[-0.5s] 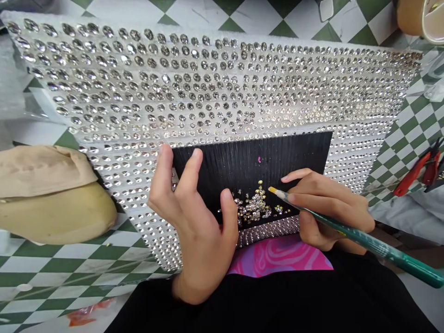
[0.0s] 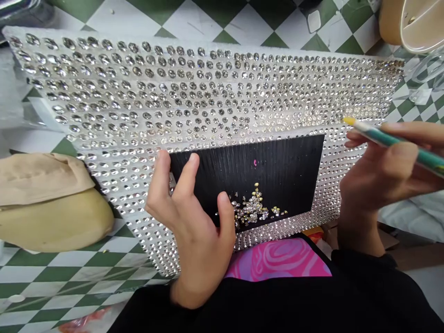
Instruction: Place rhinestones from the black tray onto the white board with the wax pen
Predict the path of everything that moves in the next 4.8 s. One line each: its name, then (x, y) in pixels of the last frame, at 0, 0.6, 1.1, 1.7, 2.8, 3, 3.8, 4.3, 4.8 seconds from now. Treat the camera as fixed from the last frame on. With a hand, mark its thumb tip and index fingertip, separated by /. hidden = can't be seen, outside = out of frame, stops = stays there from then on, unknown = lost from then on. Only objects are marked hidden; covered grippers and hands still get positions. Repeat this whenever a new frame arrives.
green wax pen with yellow tip: (402, 148) (389, 158) (362, 194) (331, 237) (326, 236) (334, 237) (334, 239) (333, 236) (365, 190)
right hand: (403, 139)/(397, 117) (349, 132)/(348, 120) unknown

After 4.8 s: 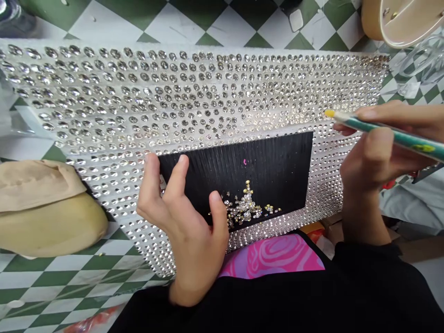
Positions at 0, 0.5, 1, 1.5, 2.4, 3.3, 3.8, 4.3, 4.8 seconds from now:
green wax pen with yellow tip: (351, 185) (382, 139) (382, 141) (388, 147) (373, 82) (360, 97) (353, 90) (365, 103) (391, 126)
left hand: (214, 195)/(186, 149) (214, 194)/(185, 148) (215, 195)/(184, 149) (199, 197)/(167, 158) (169, 172)/(180, 162) unknown

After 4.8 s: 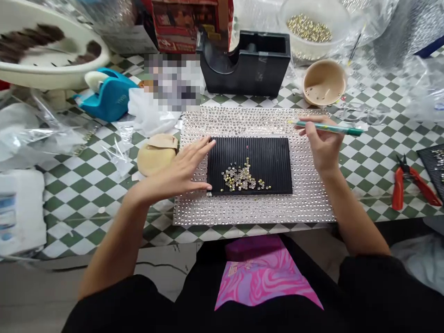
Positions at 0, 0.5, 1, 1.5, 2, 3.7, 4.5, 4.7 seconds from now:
green wax pen with yellow tip: (327, 128) (323, 128) (322, 132) (322, 133) (322, 134) (321, 134) stops
phone in purple sticker case: (177, 81) (177, 81) (165, 86) (171, 84) (169, 81) hidden (175, 78) (174, 78)
left hand: (212, 184)/(214, 140) (176, 116)/(180, 100) (166, 95)/(159, 89) (161, 93)/(177, 92) (159, 92)/(170, 91) unknown
right hand: (305, 120)/(297, 120) (302, 125)/(296, 125) (299, 132)/(293, 127) (299, 133)/(293, 128) (298, 132)/(293, 129) stops

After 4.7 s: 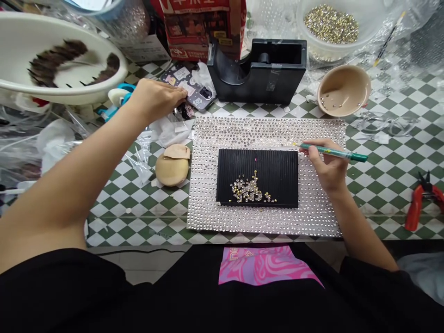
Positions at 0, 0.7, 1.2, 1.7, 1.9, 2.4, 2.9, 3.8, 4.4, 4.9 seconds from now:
green wax pen with yellow tip: (330, 151) (312, 174) (293, 187) (291, 189) (297, 183) (327, 146) (326, 149) (325, 154) (329, 160) (327, 142)
phone in purple sticker case: (186, 86) (200, 102) stops
left hand: (186, 96)/(187, 96) (206, 133)/(214, 123) (218, 156)/(228, 138) (216, 156)/(226, 142) (216, 157)/(224, 143) (217, 163)/(228, 138) (214, 165)/(227, 140) (214, 165)/(227, 140) (215, 165)/(228, 140) (214, 163)/(229, 147)
right hand: (306, 147)/(301, 145) (287, 177)/(282, 177) (275, 188)/(266, 188) (275, 188)/(262, 188) (281, 184)/(269, 183) (309, 145)/(302, 139) (308, 149)/(300, 144) (307, 152)/(297, 145) (306, 157)/(301, 151) (317, 140)/(312, 131)

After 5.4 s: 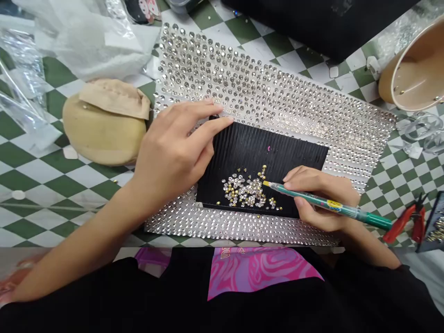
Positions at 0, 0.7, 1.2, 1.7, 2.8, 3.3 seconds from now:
green wax pen with yellow tip: (327, 203) (353, 202) (321, 203) (313, 202) (308, 200) (407, 175)
right hand: (287, 196)/(281, 194) (309, 191)/(307, 186) (290, 198)/(282, 195) (283, 198)/(275, 195) (278, 195)/(272, 189) (371, 163)/(379, 146)

